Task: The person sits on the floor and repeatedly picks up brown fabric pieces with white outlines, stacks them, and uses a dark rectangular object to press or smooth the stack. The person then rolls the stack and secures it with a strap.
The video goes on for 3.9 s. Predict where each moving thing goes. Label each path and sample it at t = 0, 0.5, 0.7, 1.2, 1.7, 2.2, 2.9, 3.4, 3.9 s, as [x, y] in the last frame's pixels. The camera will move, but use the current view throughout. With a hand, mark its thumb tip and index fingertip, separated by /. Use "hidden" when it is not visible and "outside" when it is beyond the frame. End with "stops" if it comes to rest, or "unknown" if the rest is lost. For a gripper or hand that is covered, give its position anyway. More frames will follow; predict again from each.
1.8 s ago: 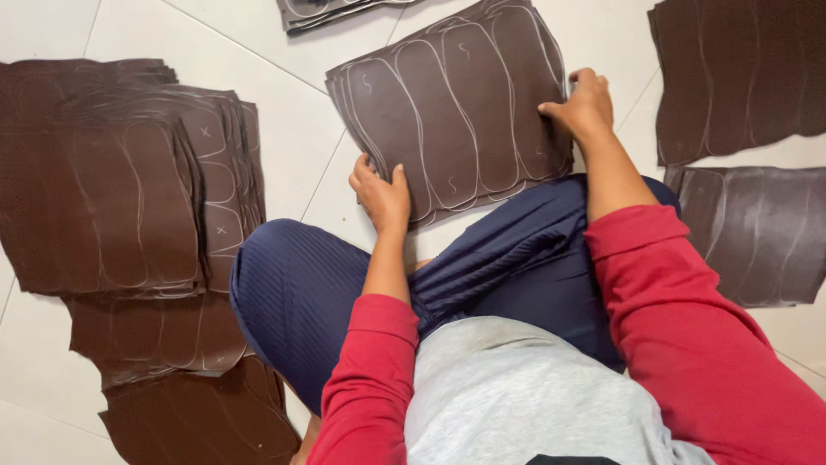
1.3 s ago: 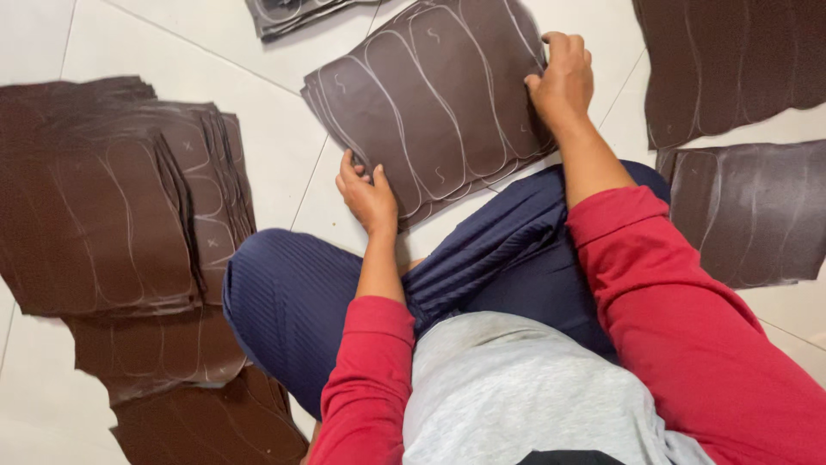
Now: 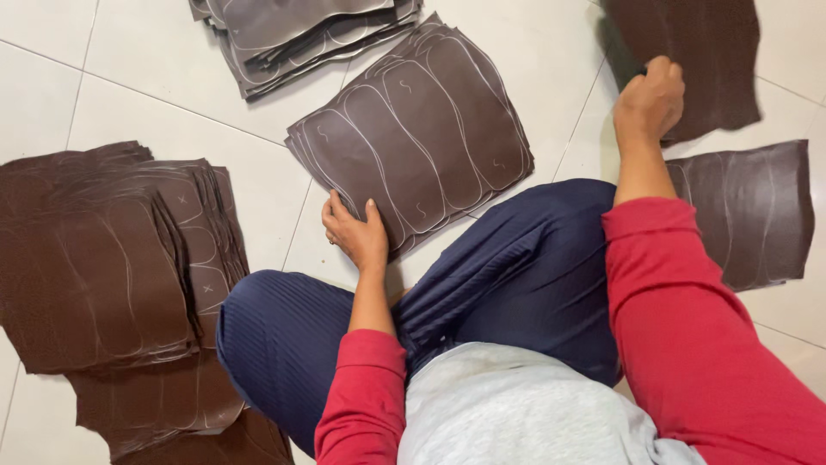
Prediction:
brown outlined fabric sheet: [684, 62] [436, 141] [416, 154] [407, 146] [403, 146] [406, 145] [406, 145] hidden hidden
brown outlined fabric sheet: [742, 214] [742, 214] [742, 214] [742, 214] [742, 214] [735, 219] [565, 166] [416, 119] [412, 128]
left hand: [372, 202]/[328, 189] [339, 195]/[363, 178] [365, 188]/[354, 189] [365, 181]/[351, 185] [365, 196]/[317, 186] [360, 198]/[320, 190] [414, 184]/[400, 163] [337, 190]/[370, 178] [384, 185]/[370, 195]
right hand: [649, 76]/[648, 63] [383, 233]/[371, 192] [429, 159]/[435, 138] [463, 159]/[479, 120] [493, 149]/[514, 106] [641, 227]/[653, 232] unknown

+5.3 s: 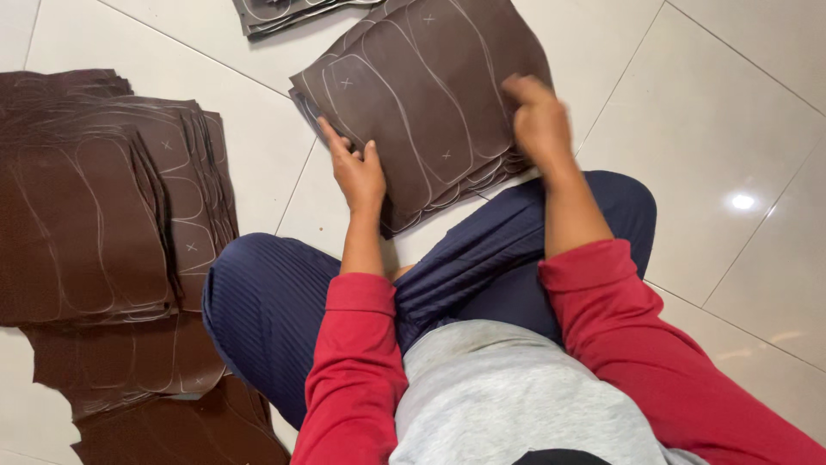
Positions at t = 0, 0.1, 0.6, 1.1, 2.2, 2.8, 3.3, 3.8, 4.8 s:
left hand: [371, 143]/[317, 119] [362, 140]/[315, 120] [368, 138]/[340, 134] [347, 140]/[334, 140] [388, 160]/[338, 143] [356, 207]/[287, 181] [247, 421]/[220, 424] [271, 386]/[240, 394] unknown
right hand: [530, 103]/[509, 80] [541, 79]/[560, 55] [534, 69]/[543, 66] [523, 110]/[539, 110] [629, 277]/[661, 260] [625, 234]/[650, 224] [427, 129]/[416, 99] [264, 317]/[220, 295] [265, 347]/[228, 323]

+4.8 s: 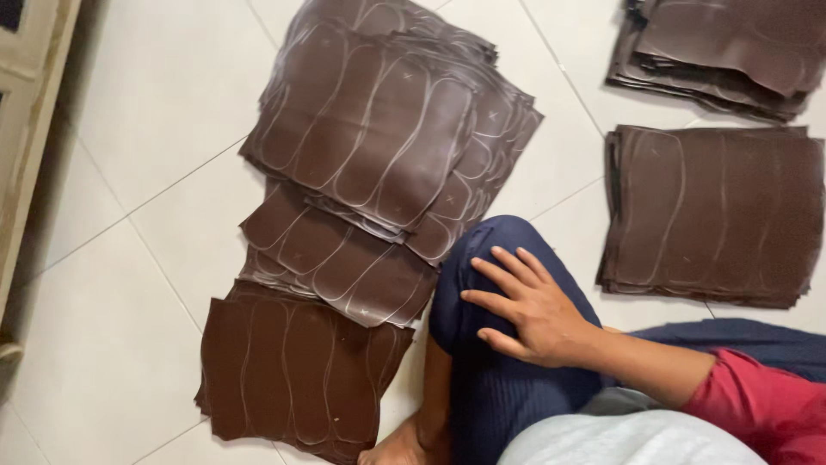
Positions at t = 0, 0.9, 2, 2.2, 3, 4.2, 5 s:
stack of brown outlined fabric sheets: [712, 214] [712, 214] [712, 214] [712, 214] [712, 214] [721, 217] [705, 198]
long dark fabric strap: hidden [589, 287] outside outside outside outside outside
right hand: [486, 333]/[468, 293] outside unknown

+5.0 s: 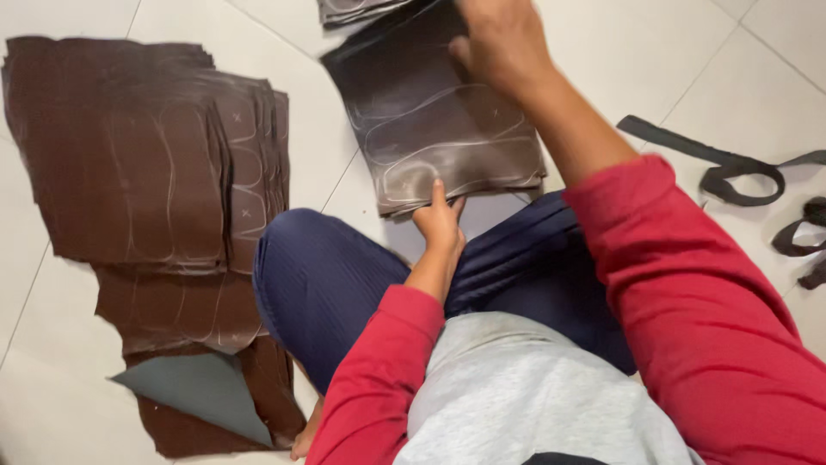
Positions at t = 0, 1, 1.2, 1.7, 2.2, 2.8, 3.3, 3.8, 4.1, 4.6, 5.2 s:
stack of brown outlined fabric sheets: [436, 114] [441, 124] [428, 127] [438, 120] [474, 100] [445, 108] [446, 116] [443, 110] [440, 107] [444, 118] [447, 126]
left hand: [438, 182]/[439, 181] [405, 184]/[418, 190] [410, 195]/[407, 198] [379, 163]/[356, 147] [462, 45]/[474, 12] [480, 208]/[470, 172] [460, 174]/[466, 168] [437, 170]/[439, 164] [430, 179]/[414, 151] [428, 183]/[410, 172] [432, 185]/[433, 182]
right hand: [465, 60]/[451, 21] [451, 192]/[446, 179] [481, 66]/[497, 18] [502, 122]/[518, 96] [451, 177]/[453, 166] [419, 202]/[420, 194] [484, 205]/[485, 192] [489, 162]/[488, 152] [490, 164]/[487, 150] [465, 193]/[446, 157] [466, 200]/[460, 175]

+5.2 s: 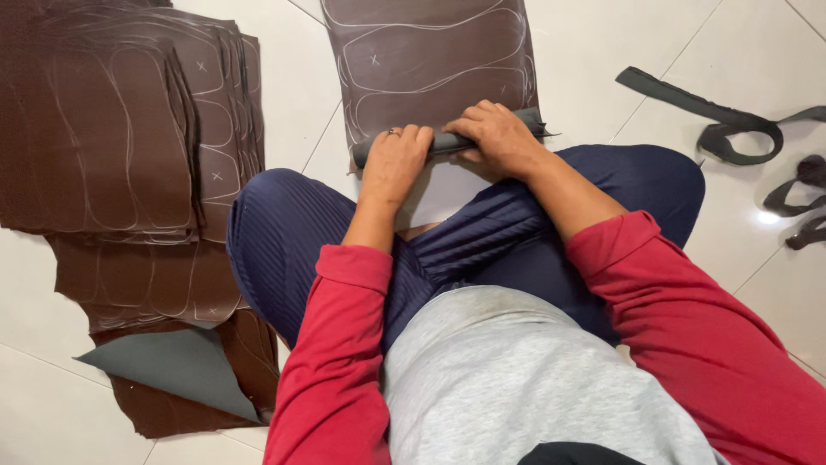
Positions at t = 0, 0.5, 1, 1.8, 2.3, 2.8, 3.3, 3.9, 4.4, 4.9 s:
left hand: [420, 145]/[422, 141] [426, 131]/[420, 132] [427, 123]/[417, 127] [428, 129]/[413, 128] [419, 153]/[402, 131] [403, 131]/[399, 132] [404, 125]/[397, 118] [403, 140]/[391, 120] [398, 131]/[366, 135] [413, 132]/[402, 93]
right hand: [456, 159]/[450, 132] [453, 143]/[453, 116] [454, 149]/[441, 126] [452, 161]/[442, 134] [448, 151]/[446, 129] [450, 127]/[455, 120] [450, 147]/[435, 121] [461, 137]/[446, 102] [458, 143]/[454, 116] [451, 124]/[446, 102]

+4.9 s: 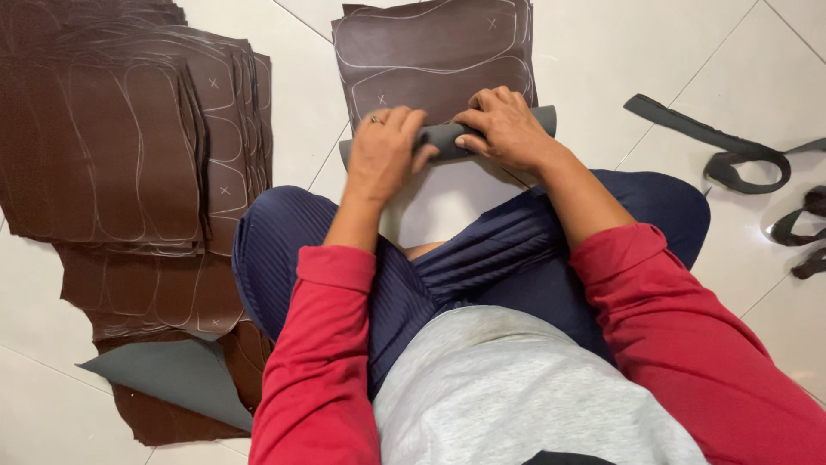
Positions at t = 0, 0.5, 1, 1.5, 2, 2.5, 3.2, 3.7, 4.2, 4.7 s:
stack of brown outlined fabric sheets: [439, 84] [437, 105] [436, 102] [435, 94] [433, 77] [436, 113] [426, 97] [449, 104] [406, 150] [412, 166]
long dark fabric strap: [750, 160] [750, 160] [750, 160] [750, 160] [750, 160] [750, 160] [750, 160] [750, 160] [759, 161] [787, 151]
left hand: [421, 152]/[412, 114] [437, 185]/[420, 159] [422, 147]/[426, 142] [444, 178]/[419, 114] [413, 123]/[407, 69] [418, 106]/[418, 87] [449, 97]/[429, 107] [473, 122]/[464, 107] [413, 147]/[434, 142] [388, 160]/[447, 130]
right hand: [459, 145]/[455, 122] [466, 174]/[453, 149] [463, 172]/[448, 138] [449, 118]/[432, 89] [441, 105]/[423, 72] [445, 142]/[438, 93] [446, 104]/[443, 71] [467, 163]/[459, 119] [644, 125]/[648, 113] [455, 134]/[454, 122]

